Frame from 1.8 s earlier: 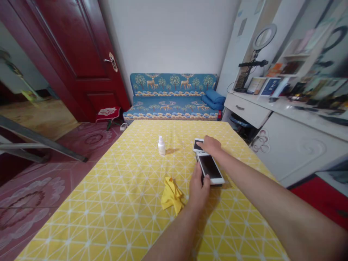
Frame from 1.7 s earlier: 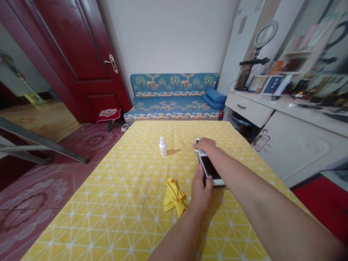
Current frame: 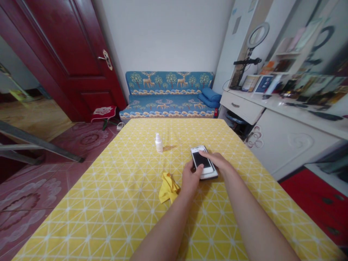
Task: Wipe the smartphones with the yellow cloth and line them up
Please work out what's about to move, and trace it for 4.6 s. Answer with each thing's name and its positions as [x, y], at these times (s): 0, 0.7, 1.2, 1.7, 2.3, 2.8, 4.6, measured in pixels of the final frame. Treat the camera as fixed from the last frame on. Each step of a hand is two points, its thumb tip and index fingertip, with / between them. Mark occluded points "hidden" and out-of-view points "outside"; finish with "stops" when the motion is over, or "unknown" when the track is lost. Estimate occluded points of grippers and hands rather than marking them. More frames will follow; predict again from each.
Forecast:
small white smartphone: [202, 160] [196, 165] [198, 166] [178, 165] [115, 163] [113, 161] [114, 160]
larger white smartphone: [208, 174] [196, 160] [196, 157] [170, 149] [119, 165] [117, 167] hidden
stack of smartphones: [206, 166] [197, 155] [195, 155] [180, 159] [118, 168] stops
left hand: [203, 165]/[201, 160] [200, 173]/[191, 151] [203, 172]/[191, 155] [188, 168]/[183, 154] [123, 164]/[121, 169] [118, 161]/[111, 161] [121, 164]/[105, 148]

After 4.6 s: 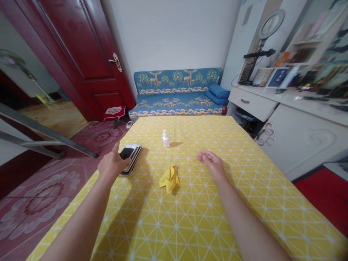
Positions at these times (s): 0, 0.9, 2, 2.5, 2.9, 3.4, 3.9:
small white smartphone: [126, 154] [147, 158] [177, 163] [174, 163] [164, 162] [166, 167] [178, 169]
yellow cloth: [170, 178] [178, 170] [187, 163] [191, 160] [184, 161] [189, 166] [201, 159]
left hand: [132, 157]/[118, 143] [152, 163]/[145, 150] [174, 161]/[180, 159] [175, 163]/[176, 156] [164, 163]/[169, 160] [168, 166]/[171, 162] [178, 169]/[181, 165]
right hand: [202, 155]/[201, 153] [178, 172]/[175, 169] unknown

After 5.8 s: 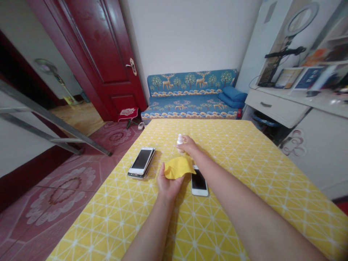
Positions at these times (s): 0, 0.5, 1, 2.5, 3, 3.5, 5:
small white smartphone: [199, 181] [199, 181] [199, 181] [199, 181] [199, 181] [199, 181] [193, 166]
yellow cloth: [178, 167] [183, 168] [186, 170] [180, 171] [189, 169] [229, 170] [223, 171]
small white spray bottle: [181, 144] [204, 159] [215, 170] [174, 143] stops
left hand: [166, 162]/[175, 156] [171, 165]/[181, 157] [173, 164]/[184, 157] [173, 164]/[184, 160] [179, 166]/[188, 158] [192, 170]/[189, 163] [199, 175]/[197, 171]
right hand: [176, 146]/[180, 140] [203, 154]/[197, 142] [208, 174]/[207, 154] [172, 145]/[173, 141] [197, 162]/[198, 166] [230, 165]/[232, 163] [228, 167]/[229, 163]

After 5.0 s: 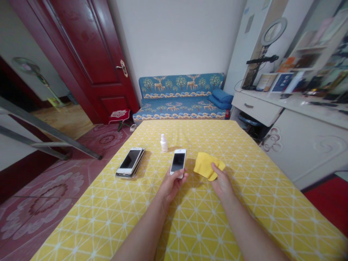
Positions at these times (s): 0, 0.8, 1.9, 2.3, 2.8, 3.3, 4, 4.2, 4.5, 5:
small white smartphone: [178, 162] [195, 172] [184, 162] [189, 161] [192, 174] [178, 159] [188, 170] [188, 172] stops
yellow cloth: [207, 166] [205, 170] [184, 178] [188, 173] [198, 166] [184, 177] [198, 168] [201, 169] [199, 171] [195, 169]
left hand: [185, 171]/[183, 168] [192, 173]/[199, 172] [183, 169]/[191, 168] [181, 166]/[192, 166] [187, 174]/[194, 174] [177, 166]/[181, 166] [187, 172]/[189, 164] [186, 170]/[191, 164] [195, 179]/[197, 174] [179, 167]/[197, 184]
right hand: [211, 162]/[212, 159] [205, 164]/[202, 160] [189, 186]/[176, 176] [192, 182]/[181, 169] [203, 176]/[194, 160] [188, 186]/[176, 172] [198, 175]/[193, 162] [201, 175]/[198, 161] [202, 175]/[198, 162] [195, 175]/[194, 159]

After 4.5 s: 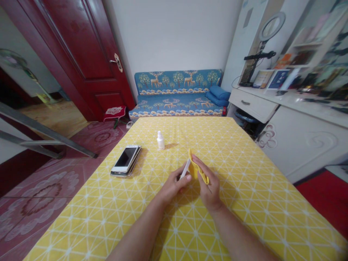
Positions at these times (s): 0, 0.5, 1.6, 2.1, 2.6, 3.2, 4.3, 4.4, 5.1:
small white smartphone: [185, 170] [183, 171] hidden [174, 173] [158, 160] [166, 160] [207, 150] [207, 147] [208, 145]
yellow cloth: [196, 167] [192, 166] [173, 178] [181, 166] [183, 174] [185, 180] stops
left hand: [192, 176]/[194, 171] [176, 165]/[194, 180] unknown
right hand: [199, 172]/[195, 159] [192, 172]/[191, 156] [179, 185]/[167, 173] [187, 176]/[182, 161] [185, 166]/[184, 158] [184, 171]/[183, 160] [210, 151]/[210, 153] [212, 149]/[211, 151] [211, 152]/[213, 149]

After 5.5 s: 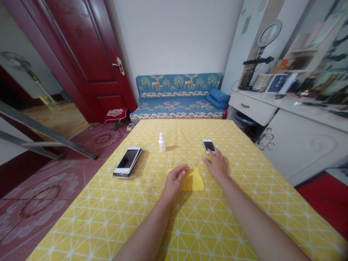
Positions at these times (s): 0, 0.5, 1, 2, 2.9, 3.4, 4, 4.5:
larger white smartphone: [128, 159] [128, 159] [131, 155] [139, 147] [171, 162] [176, 163] [180, 170] [189, 180]
yellow cloth: [191, 181] [191, 181] [181, 179] [184, 174] [200, 166] [184, 165] [190, 161] [198, 163]
left hand: [188, 170]/[189, 166] [180, 167]/[182, 163] [137, 161]/[123, 153] [147, 154]/[129, 146] [176, 166]/[180, 165] [170, 163]/[181, 163] [178, 165]/[186, 163] [187, 172]/[197, 182]
right hand: [205, 157]/[209, 150] [188, 173]/[189, 165] [185, 176]/[189, 166] [194, 167]/[195, 169] [206, 161]/[201, 159] [181, 179]/[173, 168] [183, 175]/[181, 159] [193, 171]/[190, 156]

